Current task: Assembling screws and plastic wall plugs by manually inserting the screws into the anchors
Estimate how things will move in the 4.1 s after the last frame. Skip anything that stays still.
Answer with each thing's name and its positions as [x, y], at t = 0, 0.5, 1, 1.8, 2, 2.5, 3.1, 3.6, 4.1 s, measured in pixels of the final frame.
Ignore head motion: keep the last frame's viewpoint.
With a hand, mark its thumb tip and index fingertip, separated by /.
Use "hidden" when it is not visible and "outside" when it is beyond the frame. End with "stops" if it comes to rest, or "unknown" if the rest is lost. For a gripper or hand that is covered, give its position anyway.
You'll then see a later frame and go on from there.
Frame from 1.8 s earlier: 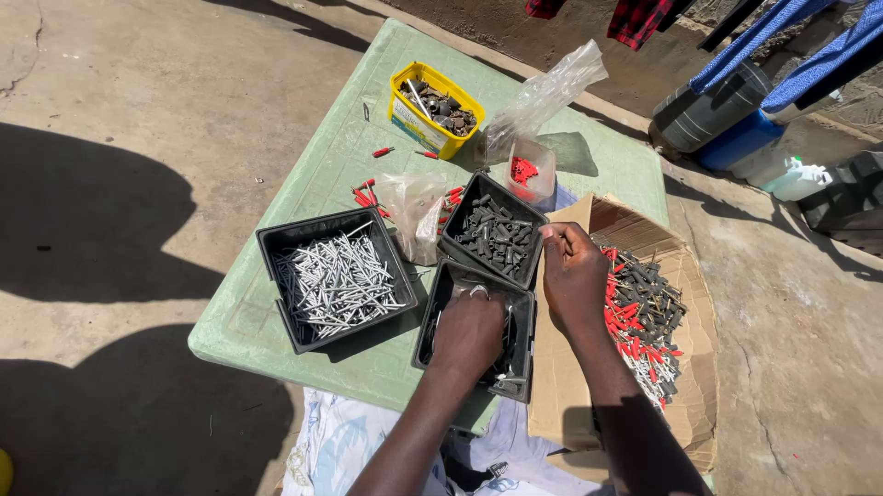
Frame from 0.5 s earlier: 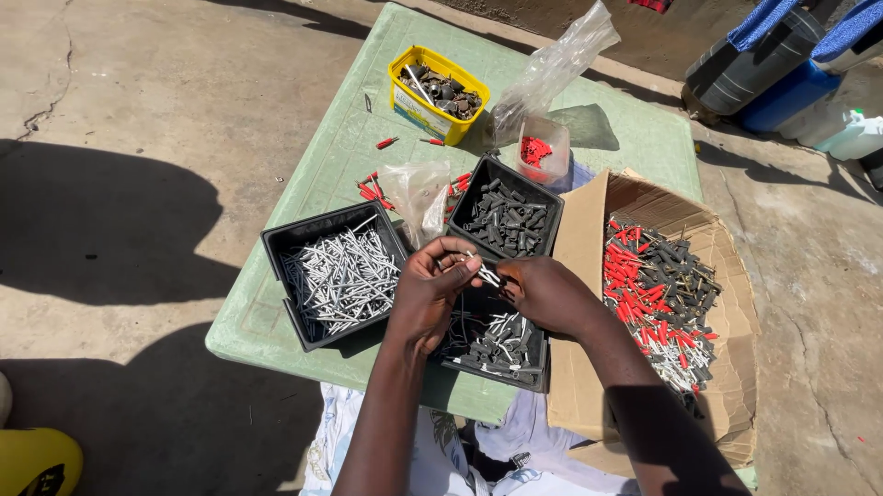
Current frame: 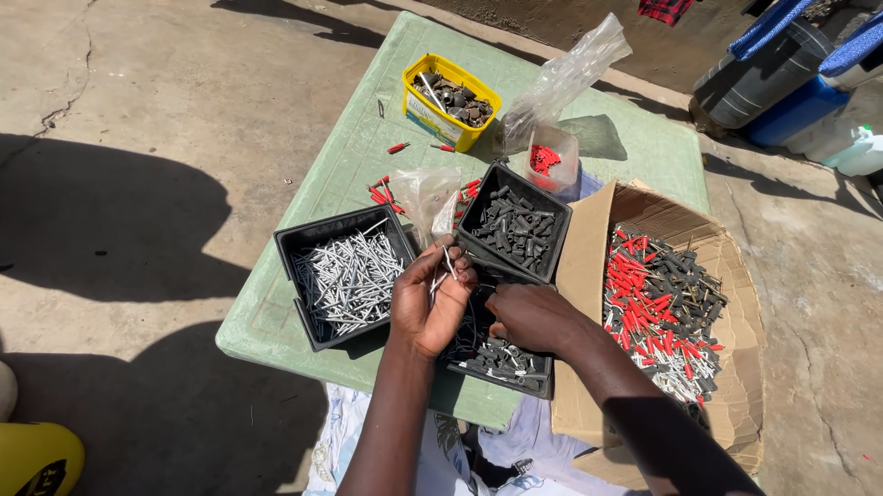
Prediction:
bunch of white screws: [444, 267] [459, 262] [475, 256] [437, 250] [445, 249] [462, 281] [456, 277] [451, 273] [454, 288]
red wall plug: hidden hidden hidden [462, 258] [466, 263] [456, 270] [484, 268] hidden hidden
left hand: [444, 251]/[453, 238] [458, 246]/[471, 266] [485, 255]/[488, 254] [455, 247]/[453, 261] [457, 242]/[458, 262] [449, 250]/[453, 266] [491, 259]/[489, 268] [435, 246]/[443, 258] [454, 259]/[467, 268]
right hand: [489, 332]/[502, 317] [499, 310]/[499, 310] [504, 269]/[492, 272] [504, 271]/[495, 275] [506, 270]/[497, 268] [509, 269]/[504, 256] [496, 278]/[489, 287] [502, 271]/[495, 265] [625, 238]/[635, 246]

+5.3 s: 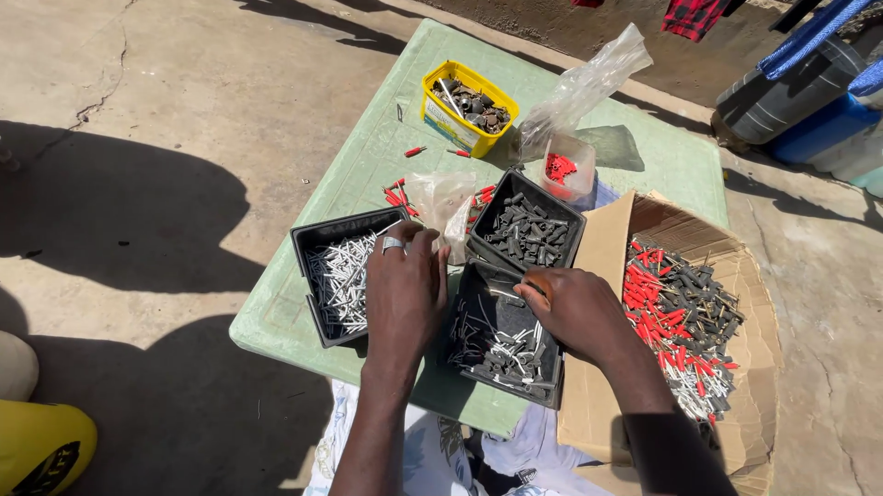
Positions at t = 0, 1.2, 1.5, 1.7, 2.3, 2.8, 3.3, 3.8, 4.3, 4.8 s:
handful of black wall plugs: hidden hidden hidden hidden [511, 295] [514, 297] [516, 298] [518, 300] [491, 280] [510, 296]
left hand: [446, 246]/[435, 237] [505, 356]/[514, 359] [504, 354]/[513, 355] [506, 350]/[514, 354] [516, 277]/[528, 275] [516, 330]/[515, 328] [534, 336]/[539, 304] [533, 298]/[540, 300] [486, 269]/[496, 260] [498, 260]/[518, 257]
right hand: [522, 286]/[520, 281] [531, 284]/[528, 285] [532, 285]/[529, 283] [531, 283]/[528, 282] [549, 268]/[545, 279] [545, 270]/[540, 278] [548, 270]/[542, 281] [555, 265]/[547, 276] [569, 257]/[558, 261] [512, 294]/[507, 268]

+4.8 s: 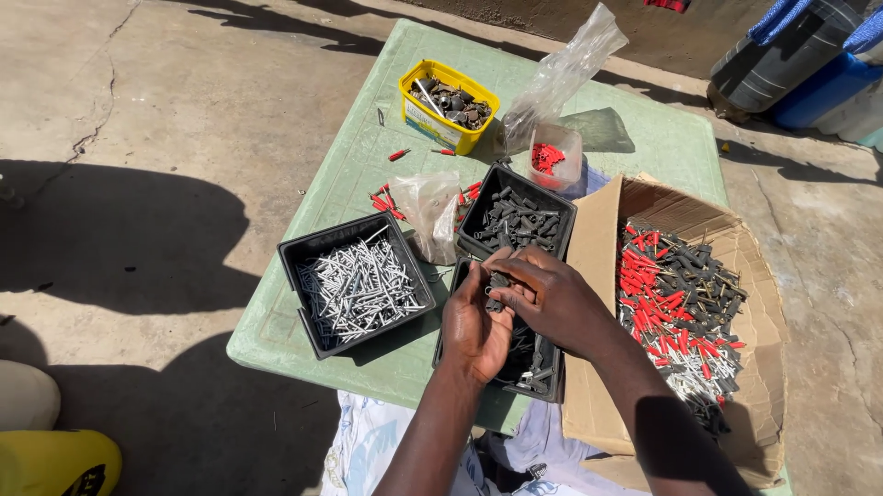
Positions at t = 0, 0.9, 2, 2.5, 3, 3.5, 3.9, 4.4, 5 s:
handful of black wall plugs: [495, 289] [500, 299] [487, 298] [525, 258] hidden hidden hidden hidden hidden
left hand: [481, 253]/[502, 249] [481, 262]/[517, 252] [448, 257]/[497, 248] [461, 260]/[501, 250] [505, 289]/[507, 276] [509, 330]/[511, 307] [512, 334]/[513, 308] [499, 315]/[501, 296] [526, 325]/[513, 312]
right hand: [496, 286]/[490, 261] [504, 294]/[506, 276] [480, 306]/[468, 278] [515, 266]/[508, 243] [564, 222]/[555, 217] [559, 238]/[546, 245] [561, 235]/[549, 241] [566, 233]/[556, 237] [557, 236]/[546, 242]

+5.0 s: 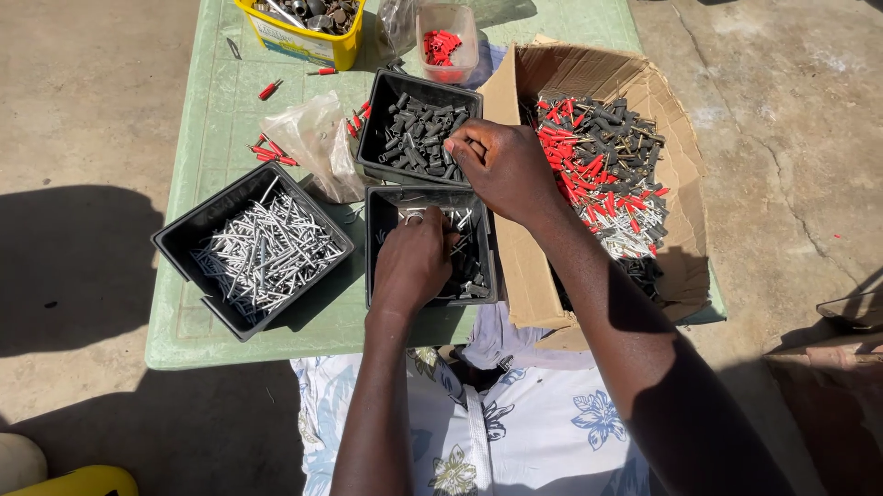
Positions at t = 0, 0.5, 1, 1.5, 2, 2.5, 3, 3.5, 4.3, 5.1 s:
white screw: hidden hidden [433, 193] [436, 176] [441, 175] [451, 151] [446, 180] [350, 182] hidden hidden
left hand: [456, 241]/[441, 232] [415, 207]/[422, 207] [425, 194]/[436, 200] [418, 186]/[433, 210] [424, 194]/[436, 223] [398, 206]/[417, 218] [419, 193]/[440, 220] [426, 211]/[434, 244] [410, 196]/[429, 178] [417, 207]/[402, 172]
right hand: [454, 138]/[444, 148] [428, 191]/[422, 188] [435, 191]/[431, 185] [439, 173]/[436, 167] [443, 166]/[444, 159] [458, 139]/[460, 136] [449, 169]/[450, 164] [362, 173]/[356, 164] [413, 209]/[407, 193] [416, 228]/[396, 211]

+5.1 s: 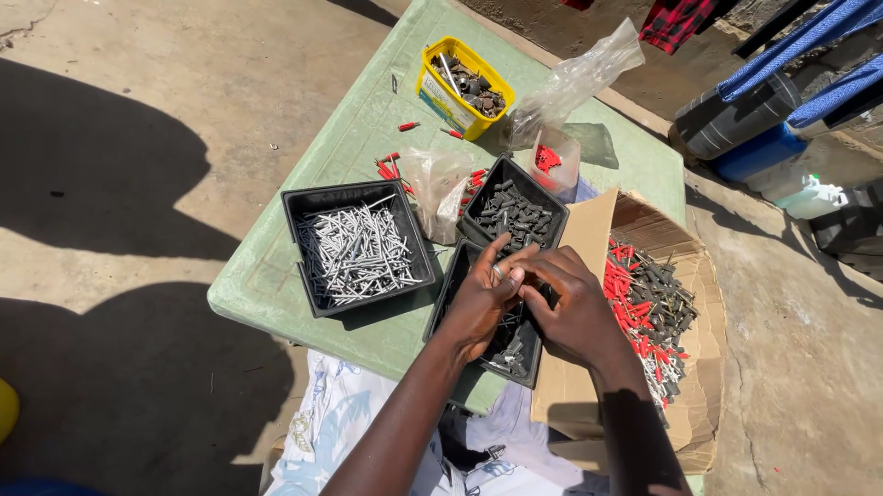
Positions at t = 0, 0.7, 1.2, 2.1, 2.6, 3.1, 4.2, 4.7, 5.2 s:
bunch of white screws: hidden hidden hidden [521, 278] [501, 268] [487, 272] hidden [412, 228] hidden
left hand: [522, 270]/[510, 237] [502, 309]/[510, 301] [498, 315]/[497, 281] [519, 282]/[519, 274] [504, 259]/[517, 247] [485, 248]/[503, 255] [407, 165]/[396, 202] [436, 218]/[412, 224] [518, 336]/[523, 313]
right hand: [520, 287]/[512, 266] [556, 235]/[549, 230] [554, 238]/[544, 240] [559, 236]/[551, 239] [546, 249]/[532, 261] [530, 271]/[527, 289] [549, 245]/[540, 262] stops

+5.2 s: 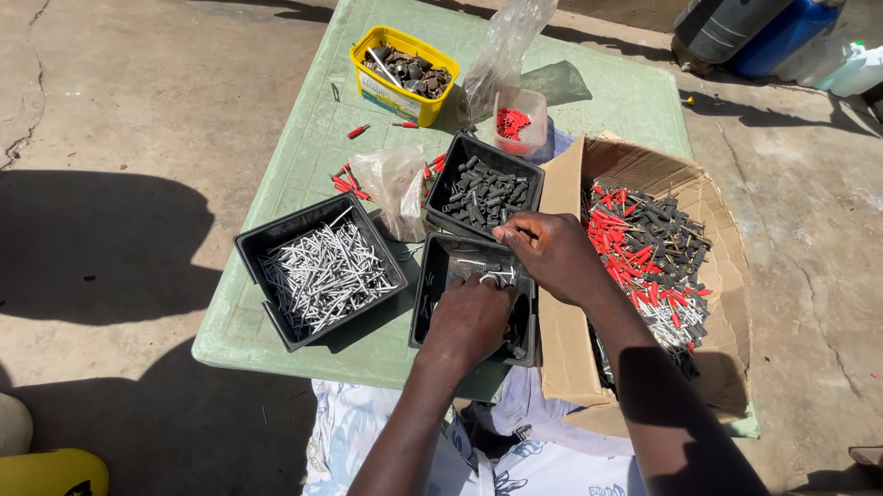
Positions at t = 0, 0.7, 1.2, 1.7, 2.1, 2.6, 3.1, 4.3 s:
handful of black plugs and screws: hidden hidden hidden hidden [469, 254] [443, 246] [449, 249] hidden
white screw with black plug: hidden hidden hidden hidden hidden [478, 267] [490, 236] [466, 238]
left hand: [507, 323]/[508, 299] [498, 306]/[517, 296] [498, 314]/[527, 307] [487, 309]/[508, 302] [475, 249]/[475, 238] [444, 238]/[437, 230] [467, 234]/[472, 231] [467, 249]/[484, 255]
right hand: [504, 228]/[499, 245] [502, 229]/[499, 247] [502, 227]/[497, 247] [504, 228]/[498, 247] [505, 231]/[499, 247] [482, 285]/[478, 288] [497, 249]/[496, 267] [467, 246]/[481, 278]

